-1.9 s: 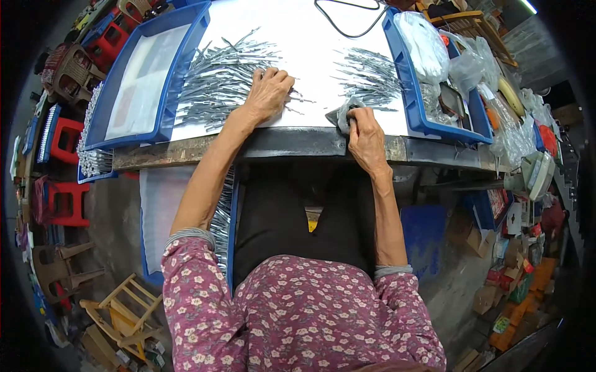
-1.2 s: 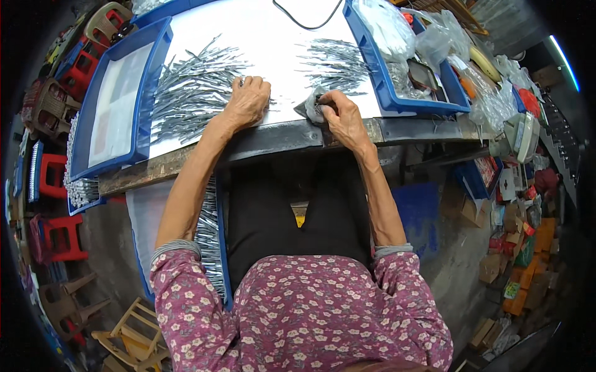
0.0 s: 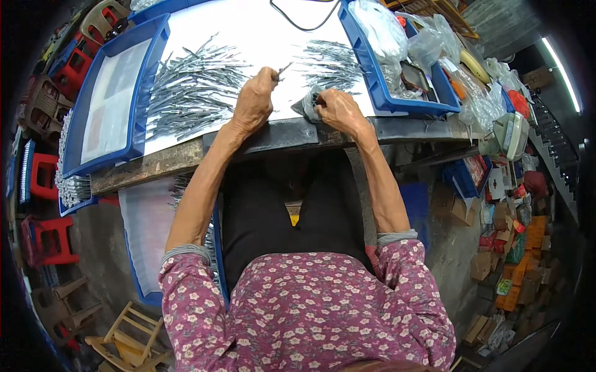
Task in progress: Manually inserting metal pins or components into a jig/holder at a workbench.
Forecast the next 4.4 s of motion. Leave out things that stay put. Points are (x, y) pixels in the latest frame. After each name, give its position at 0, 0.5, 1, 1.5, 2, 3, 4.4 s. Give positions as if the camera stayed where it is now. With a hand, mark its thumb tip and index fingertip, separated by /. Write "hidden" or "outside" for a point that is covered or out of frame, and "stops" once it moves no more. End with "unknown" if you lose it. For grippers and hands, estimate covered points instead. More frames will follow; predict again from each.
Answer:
bunch of thin metal pins: (279, 73) (264, 78) (272, 92) (274, 97) (275, 90) (301, 130) (302, 139)
left hand: (271, 86)/(274, 83) (271, 86)/(274, 87) (279, 97)/(276, 91) (285, 99)/(284, 92) (286, 98)/(289, 96) (308, 139)/(311, 137) (308, 152)/(303, 154)
right hand: (319, 106)/(328, 107) (320, 101)/(324, 102) (322, 98)/(322, 100) (322, 101)/(322, 97) (333, 96)/(329, 97) (328, 104)/(320, 103) (328, 116)/(319, 117)

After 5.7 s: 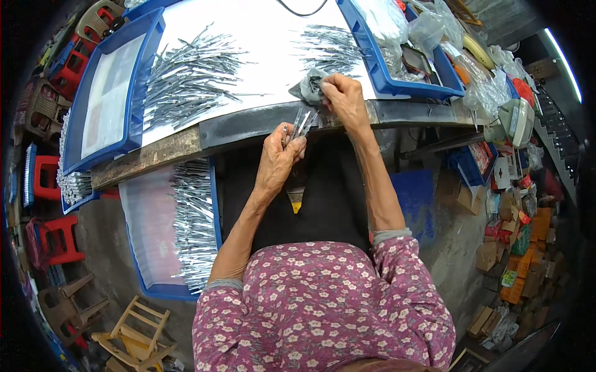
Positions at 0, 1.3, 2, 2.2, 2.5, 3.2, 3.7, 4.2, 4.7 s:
right hand: (323, 85)/(320, 89) (318, 97)/(316, 97) (318, 102)/(314, 103) (318, 104)/(315, 104) (318, 104)/(314, 105) (313, 113)/(312, 113) (324, 86)/(324, 88) (316, 86)/(319, 84) (322, 82)/(322, 86)

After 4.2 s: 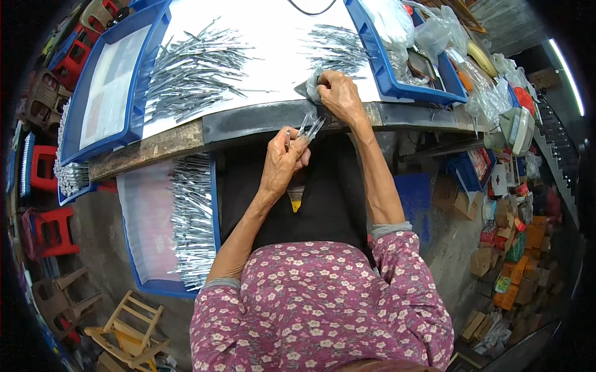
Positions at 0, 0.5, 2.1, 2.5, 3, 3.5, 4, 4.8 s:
right hand: (321, 86)/(324, 84) (328, 82)/(328, 86) (314, 125)/(311, 120) (321, 103)/(316, 99) (322, 102)/(318, 100) (323, 106)/(319, 103) (324, 106)/(318, 105) (319, 119)/(318, 119)

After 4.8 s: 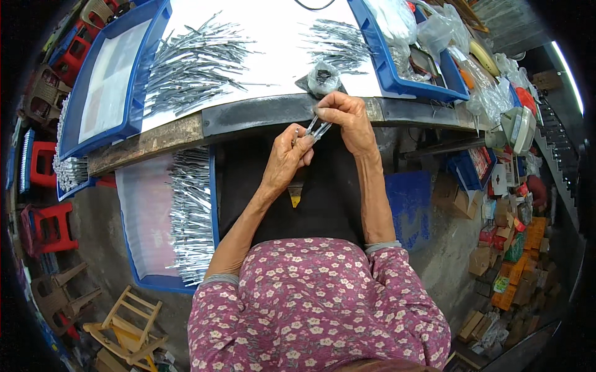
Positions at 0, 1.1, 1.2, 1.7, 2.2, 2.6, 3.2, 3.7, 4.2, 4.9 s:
right hand: (321, 113)/(319, 113) (325, 79)/(326, 78) (326, 79)/(327, 79) (326, 79)/(333, 80) (332, 79)/(335, 84) (335, 83)/(336, 82) (335, 94)/(327, 84) (335, 95)/(328, 86) (315, 112)/(313, 110) (317, 122)/(313, 122)

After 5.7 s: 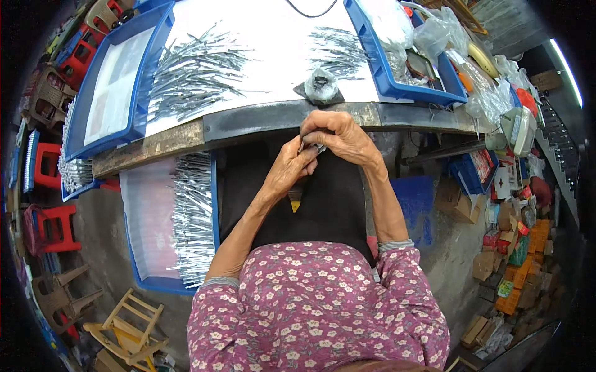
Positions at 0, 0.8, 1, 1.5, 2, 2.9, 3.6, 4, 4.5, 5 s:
bunch of thin metal pins: (318, 147) (327, 42) (339, 41) (353, 44) hidden hidden hidden hidden hidden hidden
thin metal pin: (254, 91) (254, 91) (254, 91) (254, 91) (254, 91) (261, 90) (291, 85) (296, 96) (294, 104) (291, 98)
left hand: (316, 148)/(320, 148) (325, 56)/(327, 56) (330, 45)/(332, 43) (350, 49)/(347, 49) (333, 52)/(339, 46) (258, 88)/(257, 85) (291, 91)/(291, 87) (294, 103)/(295, 100) (292, 115)/(292, 113) (292, 111)/(294, 110)
right hand: (310, 137)/(309, 134) (359, 103)/(354, 98) (360, 121)/(356, 119) (374, 139)/(370, 135) (367, 138)/(363, 136) (332, 92)/(331, 91) (322, 88)/(326, 86) (322, 90)/(325, 85) (322, 85)/(326, 88) (331, 79)/(330, 80)

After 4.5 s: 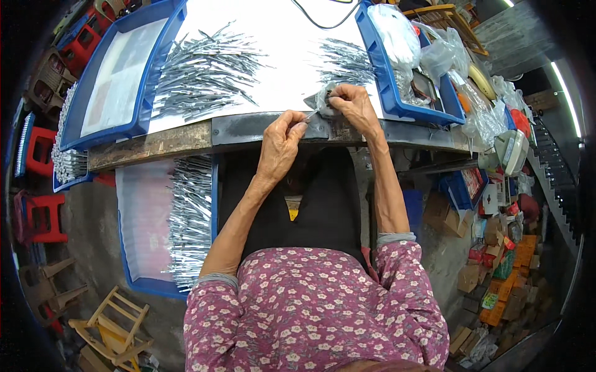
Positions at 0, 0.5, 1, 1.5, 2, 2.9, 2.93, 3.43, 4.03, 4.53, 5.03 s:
thin metal pin: (308, 116) (307, 111) (308, 109) (319, 120) (323, 127) (324, 142) (324, 142) (245, 95) (255, 94) (287, 78) (300, 91)
thin metal pin: hidden hidden hidden hidden hidden hidden hidden hidden hidden (286, 81) (310, 98)
left hand: (303, 126)/(303, 124) (305, 123)/(306, 121) (310, 115)/(308, 112) (316, 127)/(319, 126) (317, 137)/(320, 136) (315, 148)/(319, 150) (316, 148)/(319, 150) (244, 102)/(244, 96) (249, 93)/(253, 87) (285, 84)/(287, 77) (307, 97)/(308, 108)
right hand: (332, 99)/(335, 101) (342, 93)/(340, 95) (328, 119)/(327, 118) (333, 126)/(329, 116) (343, 107)/(337, 104) (335, 127)/(331, 128) (337, 126)/(332, 128) (334, 94)/(333, 91) (335, 94)/(335, 94) (334, 97)/(334, 93) (337, 92)/(332, 95)

